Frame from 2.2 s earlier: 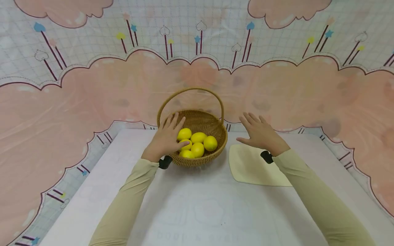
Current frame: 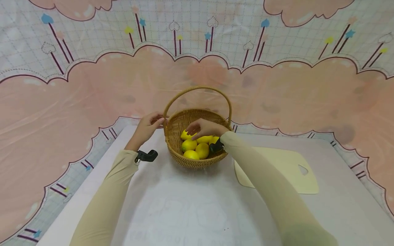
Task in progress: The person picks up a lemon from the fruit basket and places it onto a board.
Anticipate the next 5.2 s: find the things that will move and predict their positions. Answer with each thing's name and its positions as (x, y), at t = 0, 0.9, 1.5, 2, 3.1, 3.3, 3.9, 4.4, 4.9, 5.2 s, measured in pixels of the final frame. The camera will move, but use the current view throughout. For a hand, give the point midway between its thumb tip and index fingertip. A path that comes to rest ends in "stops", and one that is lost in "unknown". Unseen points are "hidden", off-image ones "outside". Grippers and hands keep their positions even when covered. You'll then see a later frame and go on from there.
right hand: (185, 135) (187, 153) (185, 154) (185, 155) stops

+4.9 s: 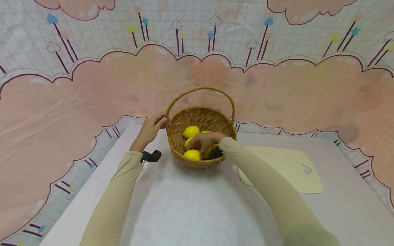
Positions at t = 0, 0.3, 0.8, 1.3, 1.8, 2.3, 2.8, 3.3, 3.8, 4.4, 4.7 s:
yellow lemon: (192, 155) (192, 156) (191, 155) (191, 152) (191, 152) (191, 151) (191, 150) (194, 142) (208, 133) (236, 133) (253, 137)
right hand: (189, 155) (188, 156) (187, 157) (188, 152) (187, 152) (187, 152) (187, 149) (191, 139) (205, 132) (234, 132) (250, 137)

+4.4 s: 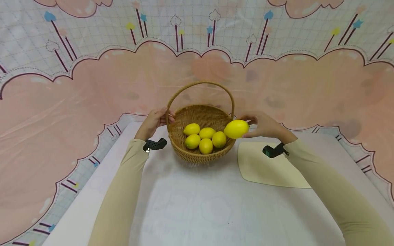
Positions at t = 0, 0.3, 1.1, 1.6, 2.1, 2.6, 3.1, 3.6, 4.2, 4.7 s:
yellow lemon: (236, 129) (254, 133) (254, 143) (253, 146) stops
right hand: (235, 128) (250, 133) (253, 143) (252, 145) (251, 146) (250, 146) (249, 146) (250, 146) (256, 131) (237, 122)

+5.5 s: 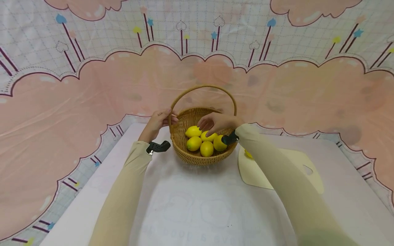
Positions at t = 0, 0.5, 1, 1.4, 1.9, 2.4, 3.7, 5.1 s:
right hand: (198, 131) (187, 136) (189, 137) (190, 138) (192, 139) (191, 144) (191, 148) (189, 149)

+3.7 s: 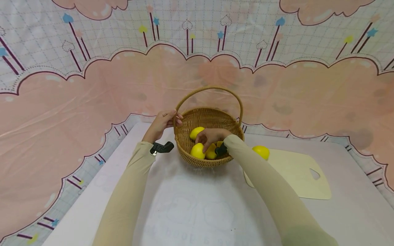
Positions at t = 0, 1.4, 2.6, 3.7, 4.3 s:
yellow lemon: (198, 152) (198, 151) (200, 131) (245, 132) (276, 141)
right hand: (195, 148) (193, 150) (196, 129) (241, 130) (273, 139)

